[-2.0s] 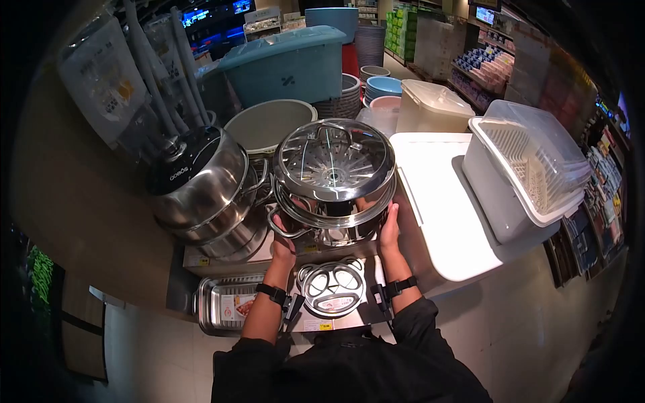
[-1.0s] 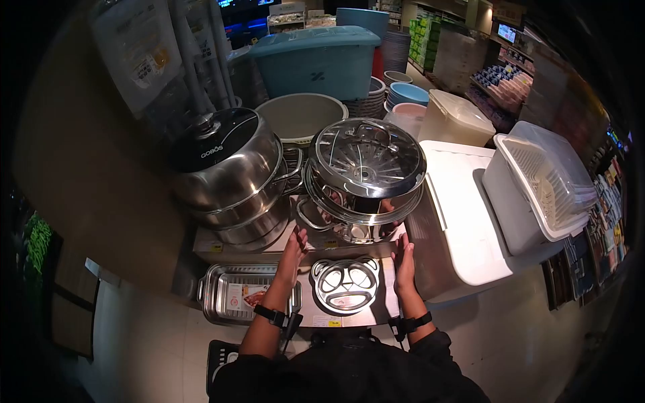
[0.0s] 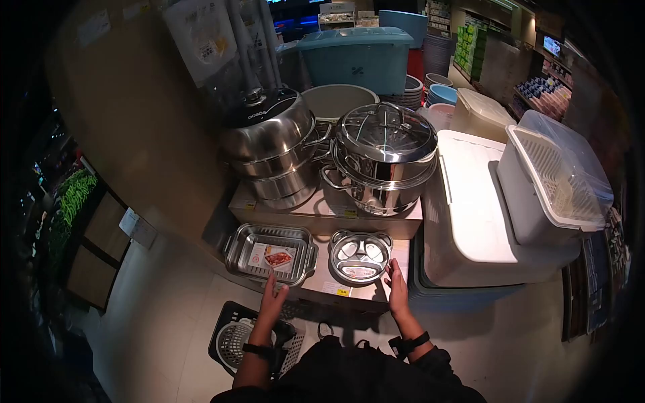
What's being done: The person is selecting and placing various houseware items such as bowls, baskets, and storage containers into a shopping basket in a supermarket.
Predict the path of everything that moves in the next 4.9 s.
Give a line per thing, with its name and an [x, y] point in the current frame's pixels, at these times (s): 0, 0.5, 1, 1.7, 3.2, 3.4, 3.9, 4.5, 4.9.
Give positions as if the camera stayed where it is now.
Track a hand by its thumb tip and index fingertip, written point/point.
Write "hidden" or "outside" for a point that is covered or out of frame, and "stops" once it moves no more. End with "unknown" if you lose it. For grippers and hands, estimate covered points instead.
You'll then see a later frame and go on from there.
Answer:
black wheeled shopping basket: [252, 343] [242, 339] [232, 336] [231, 325] [186, 286] stops
left hand: [283, 283]/[272, 271] [288, 337]/[280, 330] [283, 341]/[276, 339] [249, 328]/[242, 326] [256, 227]/[262, 230] [267, 228]/[272, 232] [259, 242]/[259, 242] [236, 255]/[224, 252] [236, 252]/[223, 245]
right hand: [398, 268]/[394, 257] [361, 275]/[360, 262] [320, 276]/[323, 264] [341, 271]/[341, 262] [314, 233]/[324, 231] [315, 236]/[326, 235] [313, 239]/[322, 238] [315, 247]/[327, 248] [312, 245]/[325, 243]

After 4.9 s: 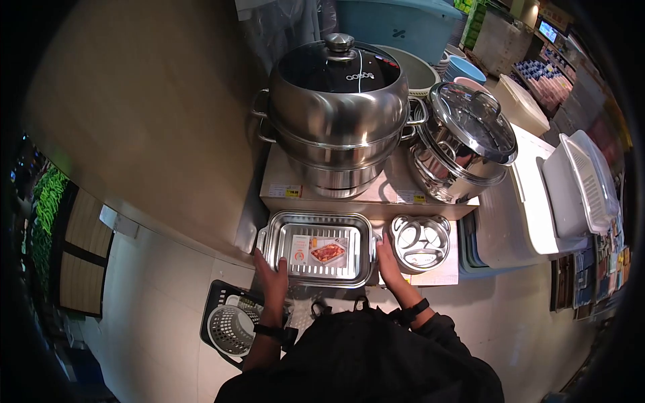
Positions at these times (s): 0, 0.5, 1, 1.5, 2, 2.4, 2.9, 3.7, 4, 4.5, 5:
black wheeled shopping basket: [240, 324] [240, 324] [240, 324] [240, 324] [240, 324] [245, 355] [258, 359] [234, 376] [236, 369] [234, 351] [217, 351]
left hand: [280, 255]/[256, 247] [274, 153]/[277, 143] [284, 147]/[281, 140] [282, 177]/[280, 165] [286, 265]/[275, 249] [276, 315]/[257, 303] [278, 369]/[265, 363] [284, 370]/[278, 366] [281, 366]/[276, 363] [271, 361]/[263, 358] [257, 360]/[247, 356]
right hand: [379, 239]/[384, 232] [407, 151]/[404, 139] [396, 144]/[396, 134] [405, 172]/[400, 155] [375, 267]/[367, 252] [352, 299]/[343, 285] [355, 344]/[346, 333] [292, 358]/[274, 344] [286, 351]/[269, 338] [273, 350]/[258, 335] [262, 345]/[246, 331]

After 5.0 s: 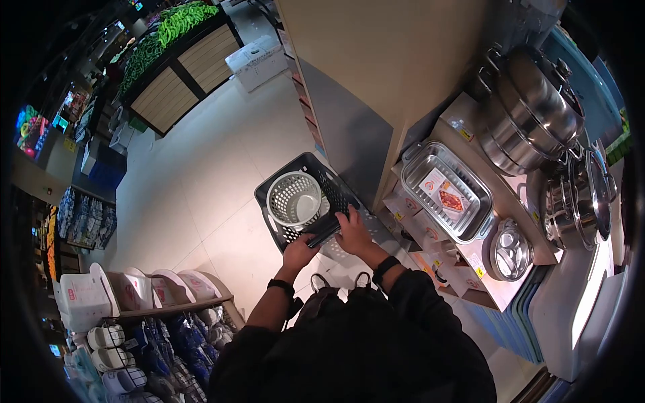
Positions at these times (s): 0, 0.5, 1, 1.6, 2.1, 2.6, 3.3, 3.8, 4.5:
black wheeled shopping basket: [305, 205] [272, 187] [258, 170] [258, 143] [245, 130] [228, 121] [234, 97] [233, 85] [229, 74]
left hand: [319, 244]/[312, 234] [307, 222]/[303, 214] [295, 204]/[291, 199] [274, 183]/[269, 173] [265, 166]/[260, 157] [252, 151]/[249, 144] [239, 134]/[237, 128] [233, 122]/[234, 116] [232, 107]/[237, 101]
right hand: [337, 234]/[337, 211] [322, 212]/[324, 188] [311, 194]/[313, 171] [293, 169]/[291, 149] [281, 153]/[281, 135] [268, 141]/[270, 125] [257, 122]/[257, 113] [250, 114]/[251, 106] [247, 102]/[250, 95]

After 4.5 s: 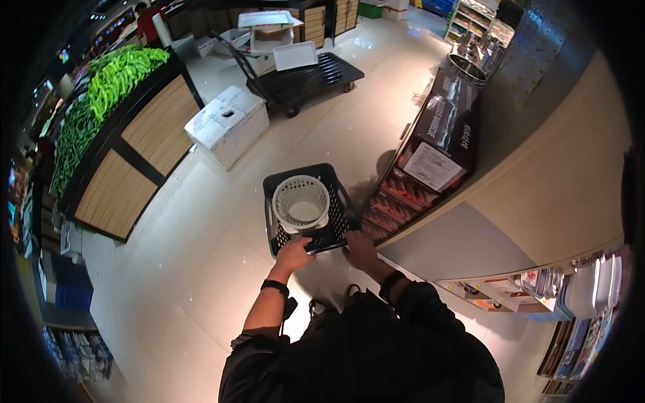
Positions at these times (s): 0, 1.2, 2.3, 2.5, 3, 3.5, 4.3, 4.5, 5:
black wheeled shopping basket: [306, 209] [319, 178] [336, 150] [337, 144] [347, 135] [352, 129] [365, 119] stops
left hand: [314, 256]/[309, 239] [294, 196]/[297, 182] [313, 147]/[320, 126] [318, 139]/[325, 124] [329, 119]/[334, 116] [334, 108]/[338, 106] [348, 97]/[350, 98] [351, 93]/[353, 94] [355, 90]/[356, 91]
right hand: [343, 247]/[346, 235] [323, 200]/[327, 192] [332, 153]/[346, 140] [334, 134]/[350, 133] [349, 115]/[353, 123] [353, 106]/[358, 115] [367, 92]/[372, 99] [368, 98]/[378, 106] [366, 149]/[368, 167]

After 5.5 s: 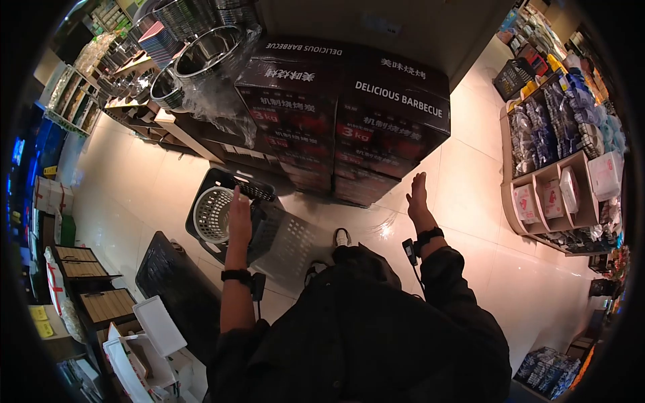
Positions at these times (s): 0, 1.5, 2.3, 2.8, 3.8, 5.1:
black wheeled shopping basket: [230, 215] [230, 215] [230, 215] [232, 214] [214, 207] [169, 186]
left hand: [241, 201]/[236, 191] [263, 125]/[268, 123] [250, 142]/[262, 150] [240, 214]/[246, 225] [221, 203]/[225, 218] [173, 180]/[176, 193]
right hand: [424, 169]/[418, 170] [411, 165]/[409, 166] [411, 180]/[402, 184] [336, 200]/[338, 200] [217, 199]/[219, 193] [170, 176]/[176, 175]

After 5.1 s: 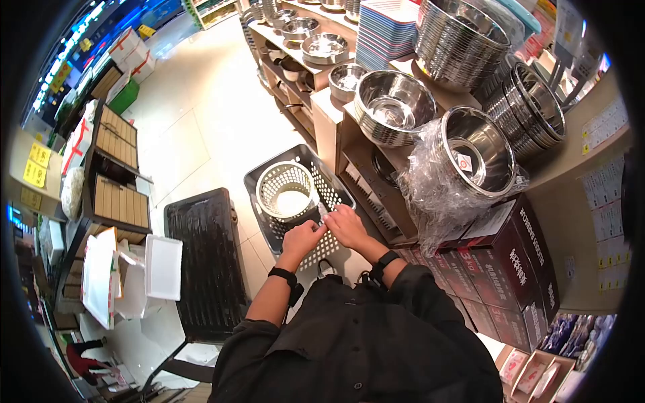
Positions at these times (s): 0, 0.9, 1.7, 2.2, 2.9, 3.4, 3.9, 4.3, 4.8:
black wheeled shopping basket: [297, 198] [291, 159] [308, 148] [308, 148] [308, 148] [308, 148] [308, 148] [308, 148] [292, 153]
left hand: [327, 223]/[315, 230] [304, 181]/[292, 197] [399, 117]/[405, 109] [454, 69]/[457, 71] [522, 61]/[527, 76] [518, 64]/[514, 62] [505, 55]/[505, 58] [413, 59]/[414, 57] [294, 192]/[283, 169]
right hand: [327, 216]/[329, 214] [350, 183]/[350, 179] [491, 182]/[477, 173] [561, 185]/[568, 177] [569, 130]/[567, 141] [572, 132]/[568, 137] [576, 145]/[574, 148] [538, 147]/[523, 121] [333, 177]/[340, 154]

